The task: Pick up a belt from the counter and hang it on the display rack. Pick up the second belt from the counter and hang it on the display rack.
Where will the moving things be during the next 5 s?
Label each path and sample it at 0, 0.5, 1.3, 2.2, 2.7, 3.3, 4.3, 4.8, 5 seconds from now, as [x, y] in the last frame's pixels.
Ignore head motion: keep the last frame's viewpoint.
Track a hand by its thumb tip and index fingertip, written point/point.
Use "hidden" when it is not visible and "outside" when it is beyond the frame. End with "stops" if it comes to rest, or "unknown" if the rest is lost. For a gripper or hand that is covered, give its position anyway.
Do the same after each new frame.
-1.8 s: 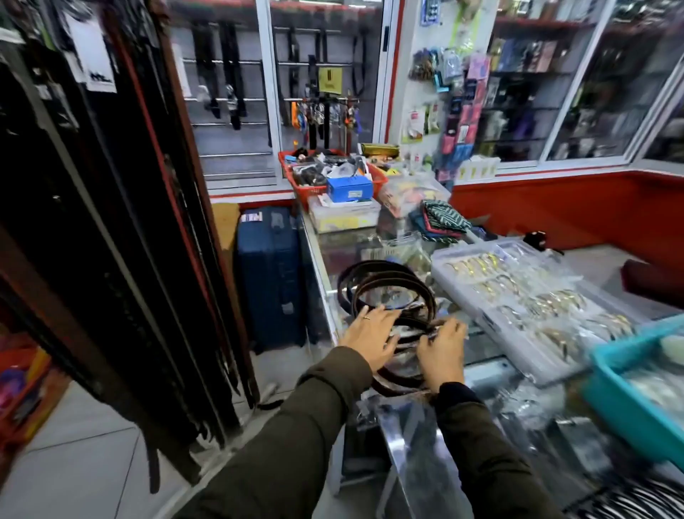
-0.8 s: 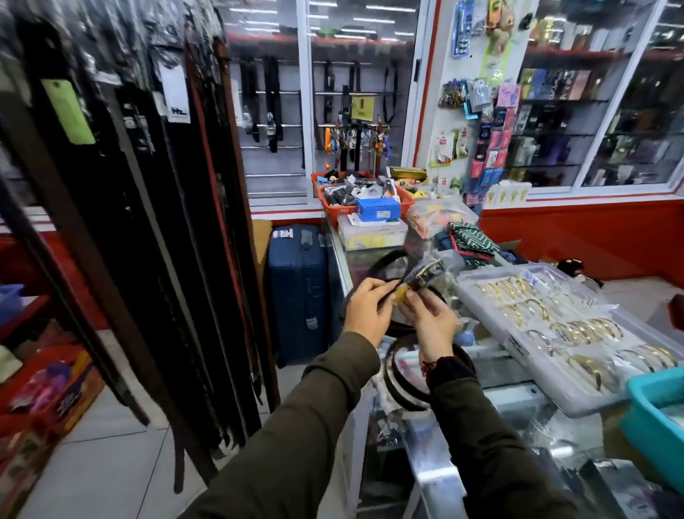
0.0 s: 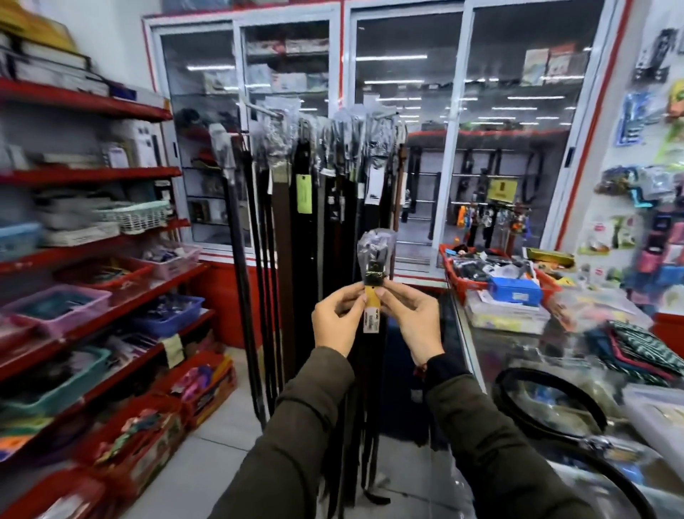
dark brown belt with yellow tag: [370, 353] [291, 270] [256, 237] [272, 296] stops
black belt with yellow tag: [588, 476] [588, 476] [588, 476] [588, 476] [588, 476] [597, 499] [530, 451] [403, 405] [364, 383]
left hand: [365, 297]/[362, 285] [273, 199]/[269, 188] [230, 132]/[233, 132] [281, 203]/[272, 170] [404, 351]/[404, 319] outside/[580, 500] [520, 449]/[512, 425] [404, 348]/[399, 335] [362, 309]/[358, 298]
right hand: [381, 294]/[381, 283] [284, 193]/[288, 179] [246, 126]/[248, 126] [313, 204]/[323, 183] [438, 362]/[460, 337] outside [528, 444]/[535, 429] [415, 354]/[413, 342] [373, 312]/[371, 299]

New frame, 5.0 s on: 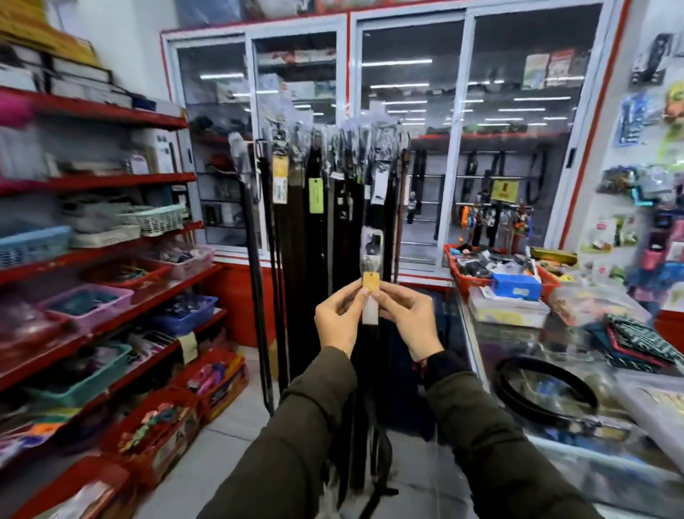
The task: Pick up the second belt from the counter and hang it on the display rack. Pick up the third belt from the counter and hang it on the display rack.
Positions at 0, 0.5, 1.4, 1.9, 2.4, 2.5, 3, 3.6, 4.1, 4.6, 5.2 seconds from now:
black belt with yellow tag: [369, 353] [283, 273] [283, 262] [280, 286] stops
black belt with wrapped buckle: [547, 394] [547, 394] [547, 394] [547, 394] [547, 394] [547, 394] [536, 385] [495, 384] [427, 370] [395, 293] [401, 240]
left hand: [367, 292]/[363, 283] [275, 185]/[270, 180] [269, 189]/[267, 171] [343, 281]/[345, 257] [446, 358]/[444, 333] [466, 366]/[464, 343] [543, 416]/[542, 405] [494, 392]/[498, 385] [424, 352]/[422, 344] [392, 251]/[388, 243] [399, 181]/[392, 178]
right hand: [376, 294]/[374, 283] [286, 184]/[286, 179] [300, 180]/[295, 177] [372, 273]/[383, 254] [484, 374]/[513, 370] [514, 394]/[546, 398] [577, 428]/[573, 425] [520, 387]/[525, 382] [440, 336]/[440, 326] [409, 236]/[407, 228] [411, 166]/[409, 165]

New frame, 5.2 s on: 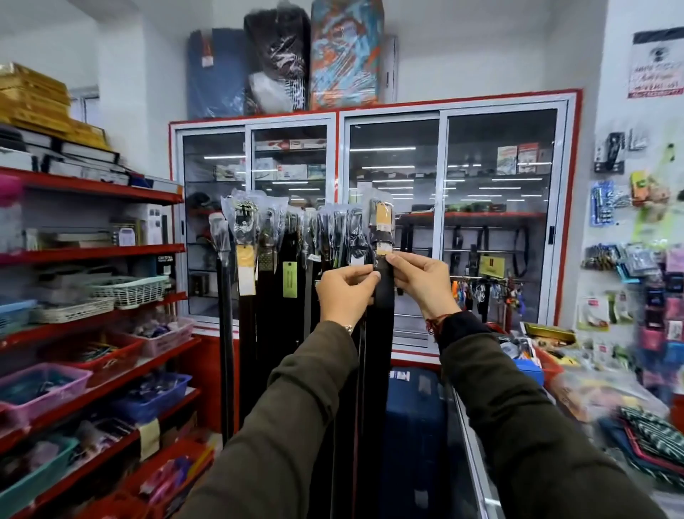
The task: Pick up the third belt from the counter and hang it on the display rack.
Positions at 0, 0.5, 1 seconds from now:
left hand: [376, 275]/[370, 270] [360, 279]/[361, 253] [355, 270]/[356, 229]
right hand: [389, 259]/[388, 256] [403, 263]/[407, 236] [372, 261]/[377, 226]

